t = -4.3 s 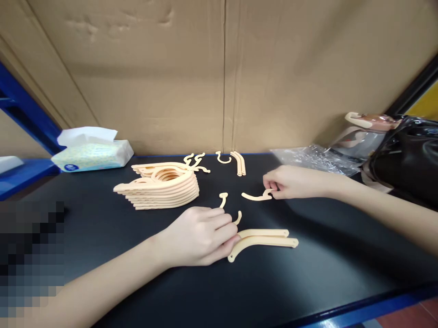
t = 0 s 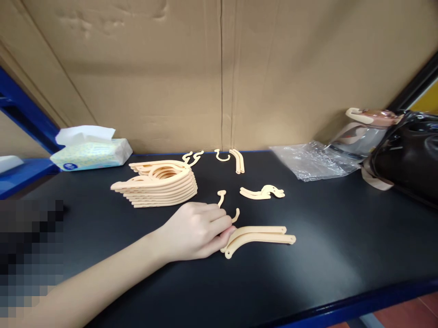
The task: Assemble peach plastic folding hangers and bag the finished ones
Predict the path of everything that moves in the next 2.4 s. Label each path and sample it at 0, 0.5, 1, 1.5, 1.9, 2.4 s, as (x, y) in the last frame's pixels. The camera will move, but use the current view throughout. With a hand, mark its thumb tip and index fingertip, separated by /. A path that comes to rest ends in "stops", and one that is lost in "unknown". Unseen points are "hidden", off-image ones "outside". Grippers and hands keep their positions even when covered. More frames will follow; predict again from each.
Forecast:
peach hanger hook: (224, 208) (223, 209) (216, 204) (220, 200) (233, 194) (247, 196)
left hand: (232, 227)/(222, 234) (231, 226)/(219, 235) (232, 229)/(217, 237) (232, 229)/(218, 237) (229, 220)/(225, 225) (231, 210)/(214, 220)

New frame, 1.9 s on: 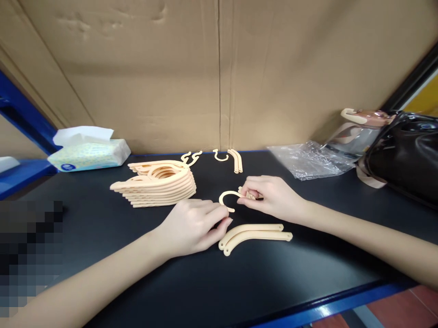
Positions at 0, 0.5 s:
peach hanger hook: (231, 193) (245, 195)
left hand: (227, 218)/(223, 223) (229, 209)/(212, 218)
right hand: (238, 199)/(246, 200) (238, 218)/(257, 223)

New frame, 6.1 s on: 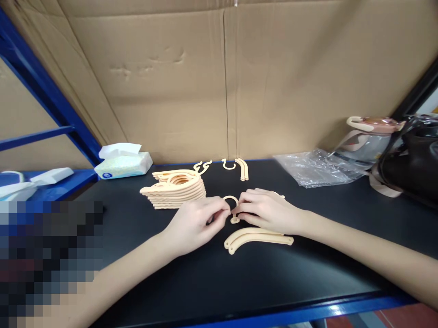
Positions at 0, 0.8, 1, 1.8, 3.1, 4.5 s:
peach hanger hook: (235, 201) (234, 200) (235, 198) (238, 193) (244, 195) (243, 196)
long curved peach hanger arm: (259, 238) (259, 238) (259, 238) (259, 238) (259, 238) (271, 257)
left hand: (226, 213)/(228, 219) (230, 220)/(228, 219) (232, 217)/(228, 217) (239, 211)/(239, 216) (243, 236)/(231, 237) (242, 243)/(238, 245)
right hand: (240, 216)/(236, 217) (237, 219)/(233, 217) (238, 217)/(235, 215) (239, 211)/(240, 211) (241, 209)/(236, 206) (239, 212)/(235, 212)

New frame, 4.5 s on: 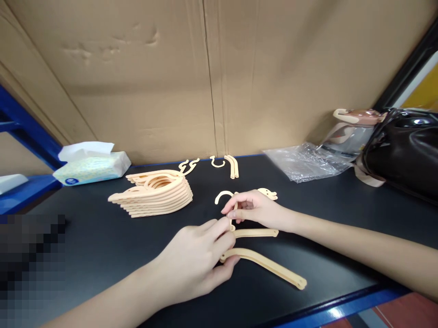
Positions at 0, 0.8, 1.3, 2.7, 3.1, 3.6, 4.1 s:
peach hanger hook: (231, 199) (234, 200) (233, 193) (234, 191) (236, 191) (239, 187) (239, 186)
long curved peach hanger arm: (265, 262) (203, 242) (196, 228) (196, 223) stops
left hand: (232, 253)/(227, 256) (215, 198)/(221, 212) (216, 227)/(210, 238) (220, 221)/(219, 228) (221, 222)/(219, 227) (223, 221)/(219, 222) (222, 221)/(213, 231)
right hand: (228, 218)/(224, 216) (228, 213)/(224, 205) (230, 204)/(227, 204) (228, 205)/(228, 209) (228, 205)/(229, 210) (232, 203)/(231, 208) (232, 203)/(231, 210)

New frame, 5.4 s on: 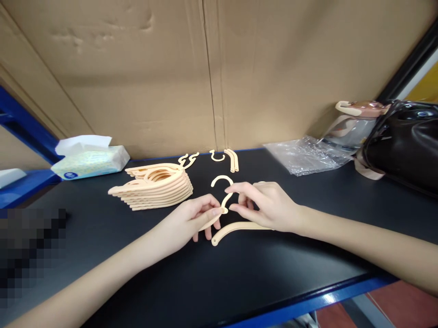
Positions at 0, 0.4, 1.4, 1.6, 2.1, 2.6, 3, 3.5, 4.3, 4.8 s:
long curved peach hanger arm: (201, 227) (195, 232) (192, 231) (193, 231) (193, 234) (192, 237) stops
long curved peach hanger arm: (243, 225) (226, 230) (239, 214) (239, 214) (239, 212) (239, 215) (239, 218) (241, 220) (243, 220) (244, 217)
left hand: (225, 210)/(222, 217) (221, 208)/(219, 217) (220, 202)/(223, 212) (221, 203)/(222, 214) (223, 206)/(224, 215) (225, 209)/(223, 217) (228, 212)/(223, 220) (227, 212)/(225, 221) (227, 213)/(228, 221) (228, 217)/(226, 225)
right hand: (232, 207)/(225, 195) (230, 231)/(229, 227) (228, 216)/(237, 215) (227, 217)/(235, 216) (226, 218)/(237, 216) (224, 222)/(237, 217) (226, 224)/(238, 220) (226, 225)/(241, 222) stops

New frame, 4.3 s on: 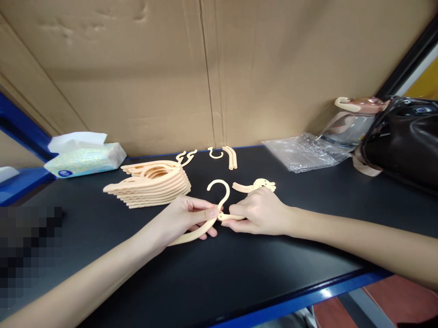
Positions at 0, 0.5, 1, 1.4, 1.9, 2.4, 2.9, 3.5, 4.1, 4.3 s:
peach hanger hook: (227, 188) (228, 188) (225, 188) (223, 188) (222, 186) (220, 187) (229, 189) (239, 205) (246, 201) (246, 201)
long curved peach hanger arm: (193, 236) (193, 236) (192, 236) (192, 235) (192, 236) (200, 237) (225, 233) (244, 222) (251, 220) (252, 218)
long curved peach hanger arm: (241, 217) (242, 214) (241, 201) (232, 190) (227, 189) (226, 186) (232, 186) (240, 199) (246, 198) (247, 197)
left hand: (225, 211)/(226, 218) (226, 214)/(225, 223) (225, 211)/(223, 220) (224, 211)/(222, 219) (226, 212)/(222, 219) (229, 222)/(229, 219) (227, 238)/(230, 227) (221, 224)/(222, 222) (226, 222)/(226, 221) (230, 221)/(228, 220)
right hand: (224, 220)/(244, 220) (224, 221)/(242, 218) (220, 218)/(235, 205) (221, 213)/(230, 199) (221, 214)/(224, 199) (226, 200)/(228, 201) (245, 195)/(241, 199) (254, 194)/(251, 199) (264, 181)/(263, 186) (263, 184)/(258, 184)

